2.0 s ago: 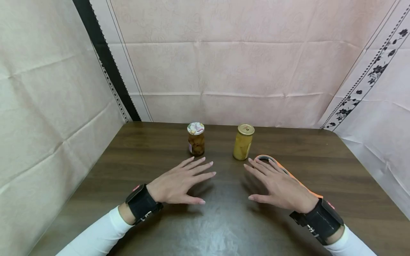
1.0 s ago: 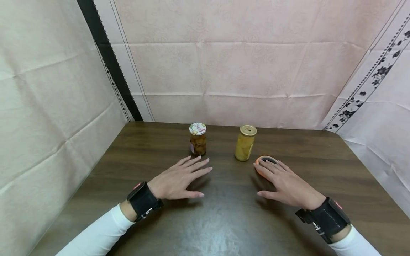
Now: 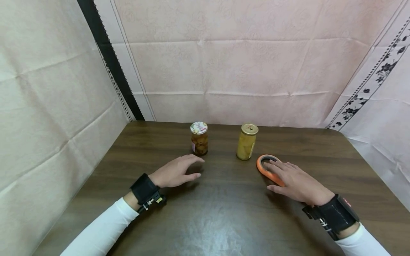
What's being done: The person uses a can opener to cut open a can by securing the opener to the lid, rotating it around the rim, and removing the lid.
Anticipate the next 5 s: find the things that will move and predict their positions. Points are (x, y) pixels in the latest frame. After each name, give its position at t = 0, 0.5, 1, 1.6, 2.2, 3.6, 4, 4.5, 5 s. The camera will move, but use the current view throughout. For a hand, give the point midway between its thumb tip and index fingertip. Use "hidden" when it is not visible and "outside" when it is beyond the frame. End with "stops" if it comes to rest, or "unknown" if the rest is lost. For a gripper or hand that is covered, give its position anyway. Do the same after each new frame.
orange and gray jar opener: (279, 178) (279, 178) (279, 178) (279, 178) (280, 175) (284, 172) (282, 170) (284, 170) (287, 170)
left hand: (201, 168) (190, 160) (189, 149) (196, 142) (200, 140) (201, 140) (201, 138) (202, 141) (202, 142)
right hand: (264, 175) (265, 176) (264, 175) (276, 175) (285, 182) (290, 181) (287, 179) (289, 176) (294, 178)

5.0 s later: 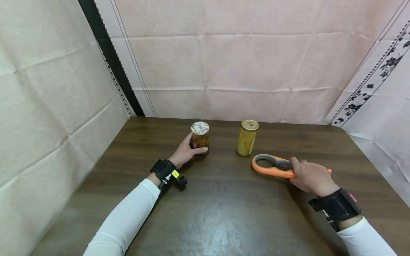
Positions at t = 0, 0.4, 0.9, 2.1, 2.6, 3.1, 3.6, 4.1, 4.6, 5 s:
small glass jar with patterned lid: (201, 139) (201, 141) (202, 143) (208, 152) (212, 154) (214, 158) (217, 162) (220, 165) (225, 169) (227, 171)
orange and gray jar opener: (284, 167) (280, 168) (274, 168) (270, 166) (269, 166) (268, 166) (266, 166) (265, 166) (262, 167) (260, 168)
left hand: (202, 139) (203, 141) (204, 144) (211, 153) (214, 156) (217, 160) (220, 164) (223, 167) (228, 172) (229, 173)
right hand: (294, 174) (288, 175) (281, 173) (274, 170) (273, 170) (272, 169) (271, 169) (270, 169) (267, 169) (265, 170)

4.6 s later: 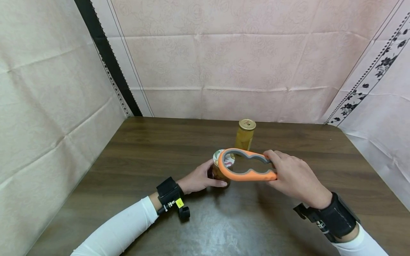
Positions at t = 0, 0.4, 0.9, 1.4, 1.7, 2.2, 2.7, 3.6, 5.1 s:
small glass jar with patterned lid: (222, 169) (224, 171) (227, 174) (230, 177) stops
orange and gray jar opener: (259, 166) (257, 167) (253, 166) (247, 166) (245, 167) (239, 166) (238, 166) stops
left hand: (225, 171) (227, 172) (230, 179) (237, 176) (238, 177) stops
right hand: (265, 169) (262, 169) (258, 168) (253, 166) (251, 166) (245, 165) (243, 162) (244, 156) (239, 157)

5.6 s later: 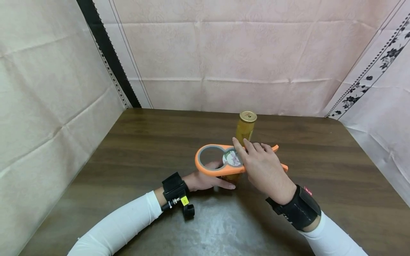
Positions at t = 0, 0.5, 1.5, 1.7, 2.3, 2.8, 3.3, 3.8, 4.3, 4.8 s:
left hand: (238, 174) (238, 170) (242, 164) (242, 164) (240, 165) (238, 167) (238, 169) stops
right hand: (240, 151) (247, 155) (243, 152) (244, 151) (246, 154) (247, 156) (250, 170) (254, 167) (257, 165) (254, 167)

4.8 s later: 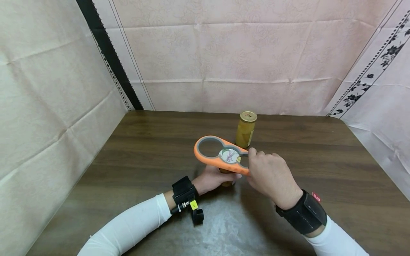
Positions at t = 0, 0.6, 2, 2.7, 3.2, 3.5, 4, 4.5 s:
right hand: (254, 166) (254, 166) (256, 160) stops

